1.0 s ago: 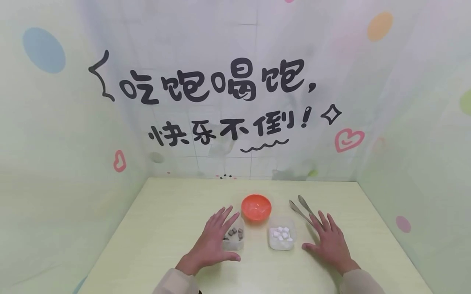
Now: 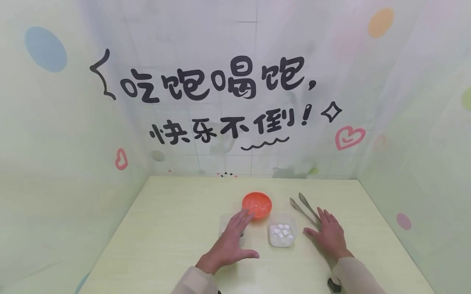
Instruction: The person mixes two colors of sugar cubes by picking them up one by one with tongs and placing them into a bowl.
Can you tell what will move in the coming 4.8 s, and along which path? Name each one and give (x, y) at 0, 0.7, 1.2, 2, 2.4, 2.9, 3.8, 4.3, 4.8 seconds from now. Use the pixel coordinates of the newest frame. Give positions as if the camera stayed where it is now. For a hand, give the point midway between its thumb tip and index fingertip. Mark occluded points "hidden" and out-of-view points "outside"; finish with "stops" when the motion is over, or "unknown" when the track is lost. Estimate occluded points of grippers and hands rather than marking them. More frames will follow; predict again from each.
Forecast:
metal tongs: (311, 213) (311, 213) (311, 213) (311, 214) (313, 215) (312, 215) (312, 215) (309, 216) (306, 224)
left hand: (251, 233) (262, 235) (266, 238) (268, 237) (269, 235) (269, 231) (268, 228) stops
right hand: (305, 218) (306, 219) (307, 221) (309, 222) (312, 222) (311, 219) (311, 218) (309, 221) (306, 228)

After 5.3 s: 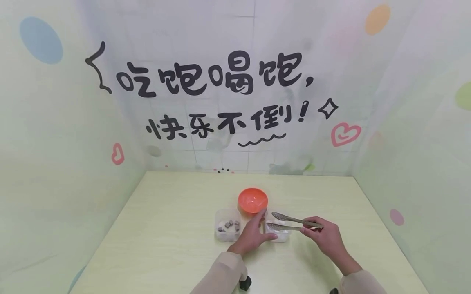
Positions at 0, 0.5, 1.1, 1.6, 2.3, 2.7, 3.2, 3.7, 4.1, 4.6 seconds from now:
metal tongs: (295, 224) (293, 223) (292, 224) (290, 223) (294, 219) (294, 214) (293, 207) (288, 203) stops
white sugar cube: hidden hidden hidden hidden (270, 220) (268, 211) (266, 201) (264, 198) (260, 196) (253, 206)
right hand: (295, 226) (293, 224) (290, 222) (289, 223) (294, 219) (295, 215) (294, 208) (288, 205) stops

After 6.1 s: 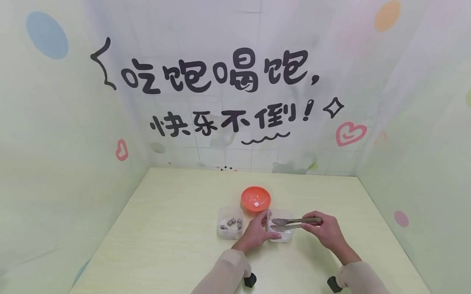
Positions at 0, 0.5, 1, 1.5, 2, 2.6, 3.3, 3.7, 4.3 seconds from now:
metal tongs: (296, 223) (294, 222) (293, 223) (294, 222) (295, 222) (295, 222) (298, 218) (300, 212) (295, 206)
white sugar cube: hidden hidden hidden hidden hidden hidden (275, 220) (274, 211) (269, 201)
right hand: (295, 222) (293, 221) (292, 222) (291, 220) (290, 220) (290, 221) (294, 218) (298, 212) (292, 205)

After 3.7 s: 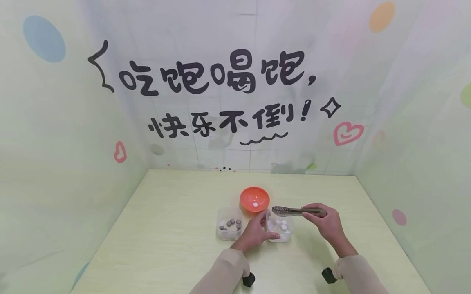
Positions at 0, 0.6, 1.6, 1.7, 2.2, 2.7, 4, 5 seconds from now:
metal tongs: (299, 212) (294, 205) (284, 201) (284, 201) (289, 203) (294, 208) (294, 221) (293, 222)
white sugar cube: (273, 211) (268, 201) (260, 197) (254, 204) stops
right hand: (296, 211) (291, 205) (282, 201) (282, 202) (286, 203) (292, 207) (290, 221) (288, 221)

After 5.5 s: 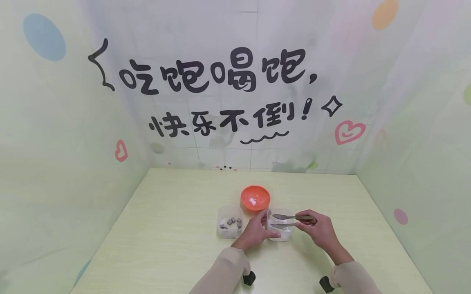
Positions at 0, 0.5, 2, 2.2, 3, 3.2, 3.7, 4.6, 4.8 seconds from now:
metal tongs: (294, 220) (293, 220) (297, 211) (296, 207) (290, 200) (287, 199) (287, 200) (296, 214) (297, 214)
white sugar cube: hidden hidden (273, 207) (272, 202) (266, 195) (264, 195) (252, 199) stops
right hand: (289, 220) (288, 221) (294, 211) (294, 208) (286, 200) (283, 200) (283, 200) (293, 214) (294, 213)

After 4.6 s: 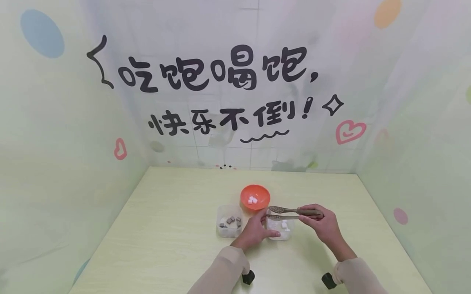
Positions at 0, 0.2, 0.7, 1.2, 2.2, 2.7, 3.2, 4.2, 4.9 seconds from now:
metal tongs: (296, 213) (297, 214) (296, 221) (297, 222) (298, 218) (295, 219) (293, 219) (298, 211) (300, 201)
white sugar cube: hidden hidden hidden hidden hidden hidden hidden (272, 217) (271, 203)
right hand: (293, 213) (294, 213) (295, 220) (296, 220) (300, 213) (296, 215) (292, 216) (301, 208) (304, 200)

